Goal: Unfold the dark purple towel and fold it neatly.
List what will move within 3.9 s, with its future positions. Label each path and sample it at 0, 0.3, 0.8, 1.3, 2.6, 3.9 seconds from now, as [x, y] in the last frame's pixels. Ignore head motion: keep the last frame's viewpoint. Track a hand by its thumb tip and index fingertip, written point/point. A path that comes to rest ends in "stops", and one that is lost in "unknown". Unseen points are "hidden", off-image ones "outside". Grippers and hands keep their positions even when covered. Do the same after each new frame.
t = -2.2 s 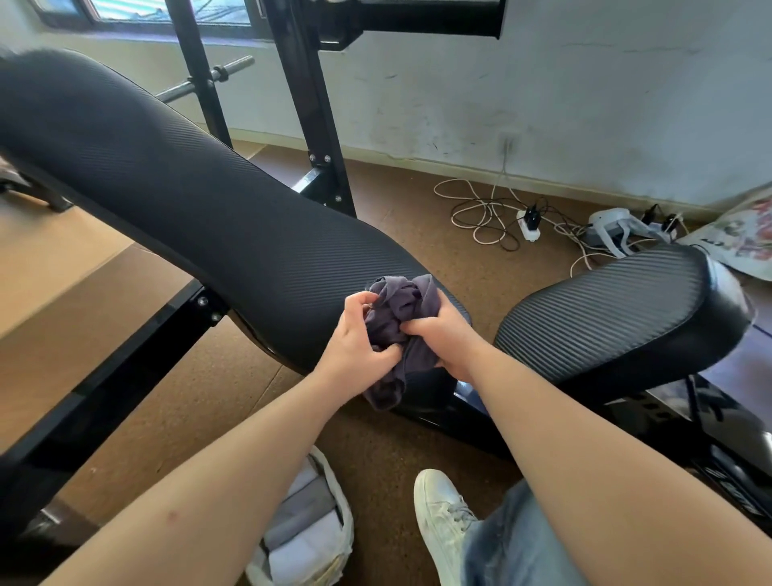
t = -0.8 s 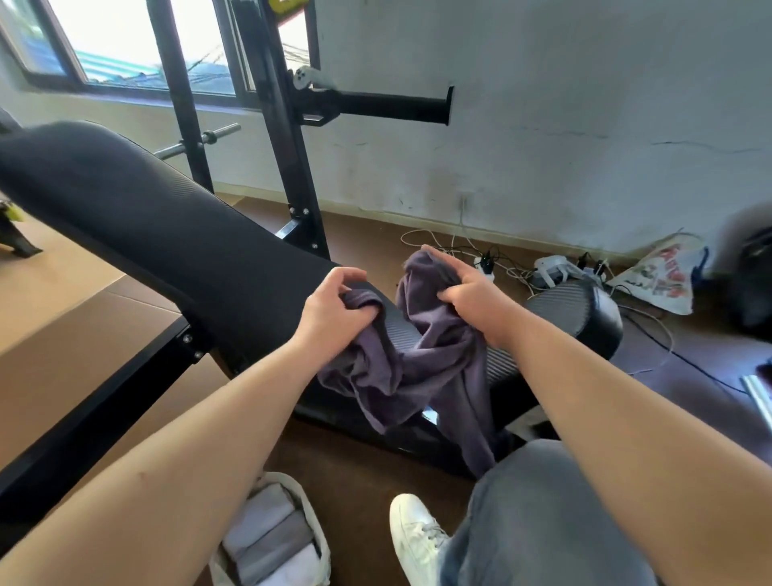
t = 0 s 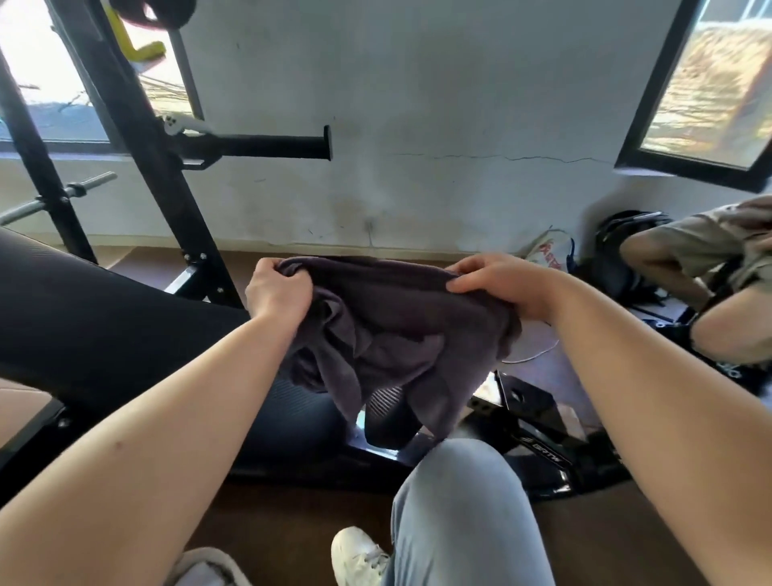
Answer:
dark purple towel: [320, 344] [319, 378] [346, 381] [276, 392] [124, 404] [22, 444]
dark purple towel: [434, 332] [444, 326] [444, 366] [398, 367] stops
left hand: [293, 267]/[292, 265] [337, 271]/[335, 257] [349, 291]/[357, 302] [265, 316]/[265, 320] outside outside
right hand: [446, 289]/[443, 292] [498, 228]/[497, 230] [413, 311]/[429, 295] [294, 303]/[298, 303] [281, 294]/[269, 290] [203, 354]/[192, 359]

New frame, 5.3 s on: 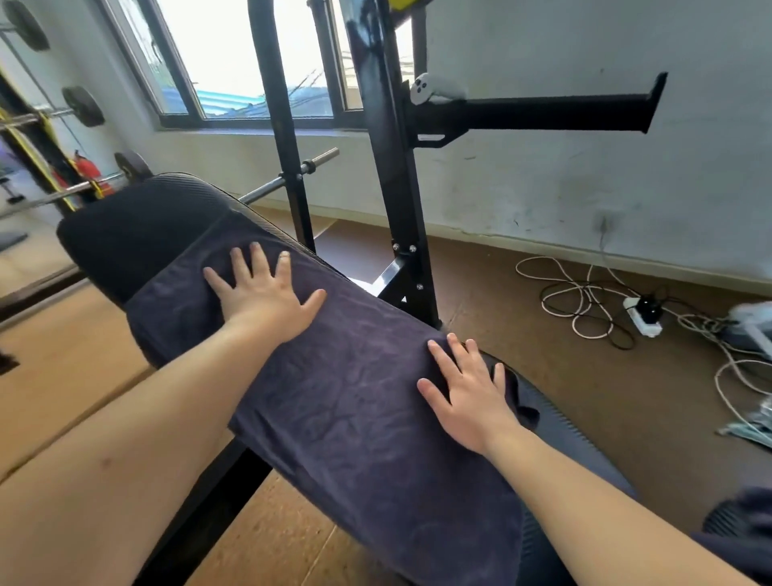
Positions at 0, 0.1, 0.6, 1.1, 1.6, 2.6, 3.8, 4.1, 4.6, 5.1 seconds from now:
dark purple towel: [356, 399] [353, 394] [358, 384] [347, 385] [342, 376] [320, 372] [452, 425] [466, 431] [489, 445] [499, 465]
left hand: [320, 285]/[276, 250] [326, 281]/[286, 242] [319, 278]/[304, 256] [249, 295]/[235, 265] [217, 302]/[191, 268] [149, 302]/[141, 293] [466, 466]/[456, 472] [509, 477]/[491, 484] [550, 521]/[510, 512] [412, 446]/[387, 397]
right hand: [423, 377]/[431, 340] [421, 375]/[433, 336] [439, 357]/[465, 333] [389, 348]/[404, 311] [361, 343]/[387, 312] [269, 231]/[253, 221] [528, 384]/[507, 372] [541, 360]/[535, 355] [581, 423]/[573, 416] [486, 341]/[494, 329]

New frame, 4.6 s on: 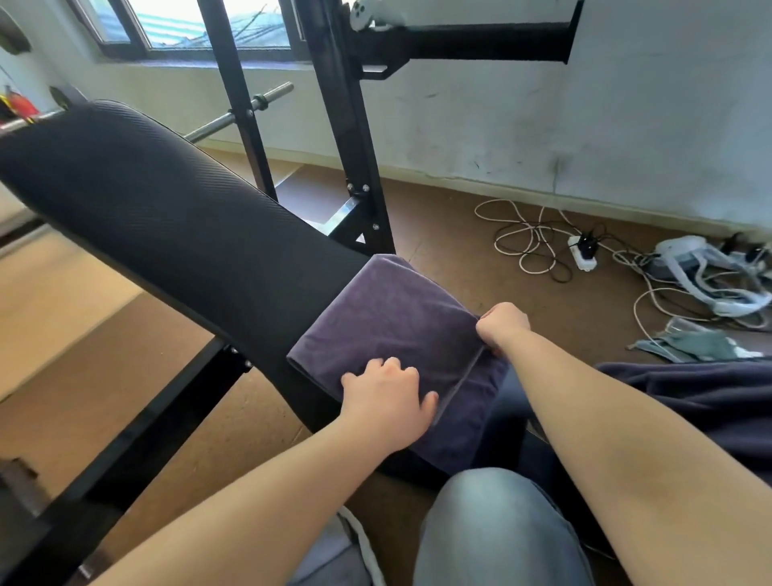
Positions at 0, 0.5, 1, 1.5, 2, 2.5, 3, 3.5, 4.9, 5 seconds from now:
dark purple towel: [404, 344] [410, 359] [402, 359] [373, 361] [300, 395] [221, 506] [219, 521] [226, 521] outside [275, 581]
left hand: [433, 388]/[409, 388] [331, 341]/[313, 304] [319, 319]/[307, 329] [271, 316]/[268, 317] [140, 354]/[124, 341] outside outside outside/[35, 466] outside/[136, 575] outside/[142, 570]
right hand: [485, 327]/[484, 324] [408, 261]/[420, 253] [397, 259]/[403, 263] [420, 255]/[402, 244] [381, 245]/[390, 241] [354, 324]/[362, 325] [355, 354]/[335, 326] [350, 393]/[341, 361] [392, 483]/[379, 465] [394, 479]/[382, 467]

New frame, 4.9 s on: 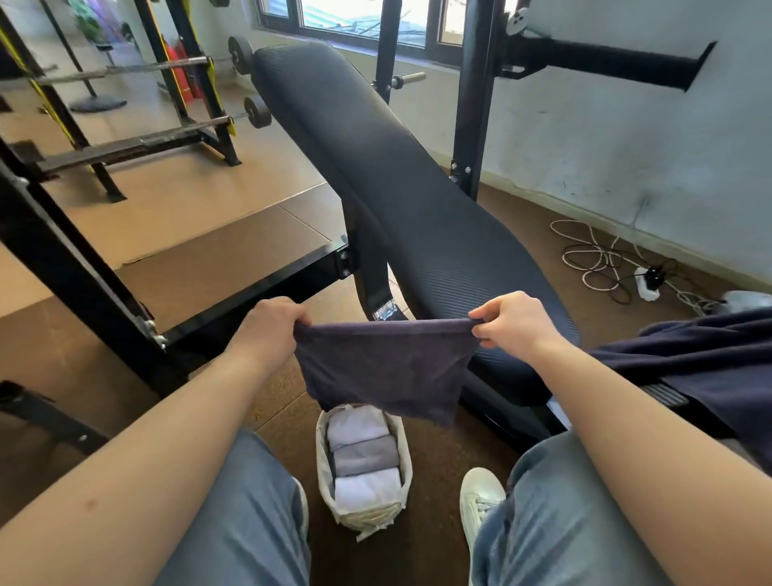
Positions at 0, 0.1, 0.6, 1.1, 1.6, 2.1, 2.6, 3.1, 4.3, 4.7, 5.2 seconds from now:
dark purple towel: [386, 366] [385, 365] [376, 359] [375, 340] [389, 367] [386, 389] [378, 379] [358, 350] [362, 351] [366, 356] [377, 369]
left hand: [284, 325]/[307, 325] [293, 327]/[309, 325] [278, 325]/[289, 322] [273, 314]/[282, 308] [324, 328]/[333, 315] [384, 339]/[389, 330] [334, 303]/[335, 301] [292, 299]/[295, 294] [287, 303]/[285, 299] [329, 303]/[326, 298] [367, 319]/[366, 307]
right hand: [479, 330]/[472, 318] [479, 332]/[472, 323] [463, 325]/[464, 323] [453, 299]/[455, 291] [413, 313]/[406, 307] [384, 347]/[379, 312] [412, 363]/[404, 355] [443, 347]/[433, 342] [441, 310]/[443, 309] [397, 311]/[398, 303] [375, 315]/[370, 308]

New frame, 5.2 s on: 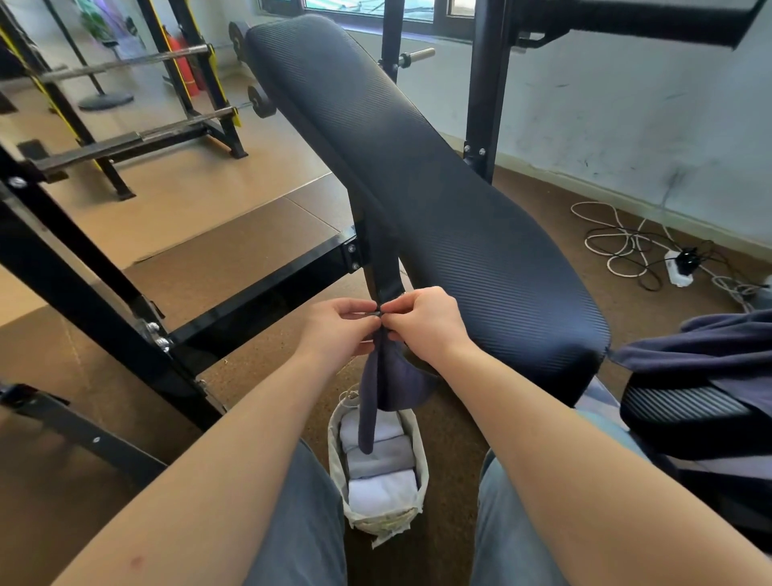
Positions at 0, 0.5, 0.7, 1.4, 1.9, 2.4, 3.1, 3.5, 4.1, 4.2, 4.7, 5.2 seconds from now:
dark purple towel: [388, 375] [385, 378] [397, 366] [382, 384] [379, 366] [388, 364] [389, 351] [388, 349] stops
left hand: [376, 319]/[375, 306] [363, 310]/[372, 292] [345, 310]/[345, 308] [332, 337]/[342, 334] [342, 328]/[351, 339] [352, 322]/[348, 325] [357, 328]/[355, 297] [361, 304]/[356, 306] [347, 293]/[338, 280] [345, 290]/[349, 284] [361, 343]/[364, 305] [360, 321]/[361, 312]
right hand: [385, 315]/[379, 308] [385, 319]/[383, 308] [397, 317]/[390, 306] [412, 326]/[400, 318] [422, 316]/[412, 314] [417, 329]/[426, 296] [419, 324]/[405, 300] [419, 305]/[418, 302] [418, 315]/[425, 273] [420, 303]/[423, 289] [419, 333]/[409, 295] [423, 323]/[417, 299]

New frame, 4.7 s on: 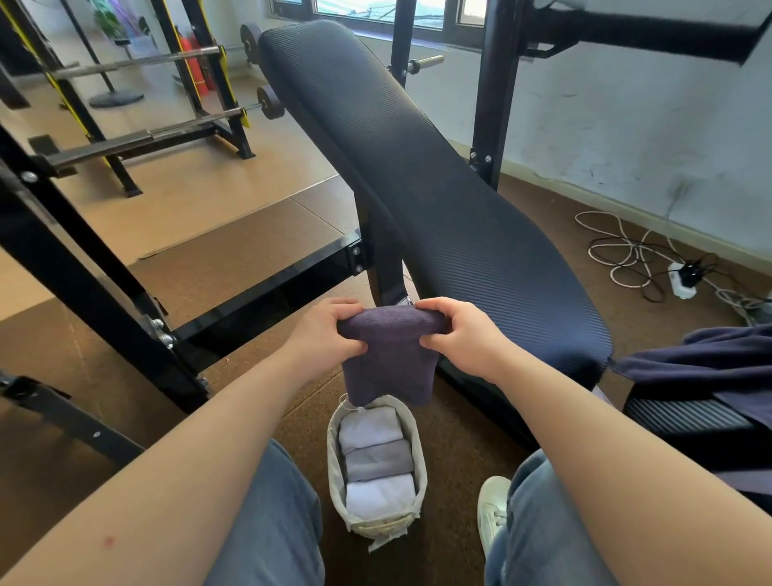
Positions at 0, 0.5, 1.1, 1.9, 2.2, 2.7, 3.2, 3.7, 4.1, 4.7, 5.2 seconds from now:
dark purple towel: [390, 350] [391, 348] [388, 350] [391, 323] [390, 339] [400, 359] [385, 356] [360, 377] [363, 390] [364, 400] [367, 403]
left hand: [365, 346]/[368, 308] [364, 324]/[366, 315] [348, 297]/[361, 301] [361, 310]/[354, 284] [350, 306]/[366, 298] [365, 318]/[355, 297] [398, 356]/[380, 322] [347, 387]/[356, 377] [338, 387]/[346, 381] [334, 398]/[339, 393] [336, 407]/[343, 400]
right hand: [423, 337]/[414, 299] [426, 328]/[421, 303] [417, 321]/[425, 299] [427, 304]/[426, 285] [406, 349]/[405, 307] [391, 377]/[399, 355] [377, 351]/[392, 341] [380, 362]/[396, 342] [381, 381]/[385, 373] [381, 387]/[385, 387] [383, 394]/[386, 385]

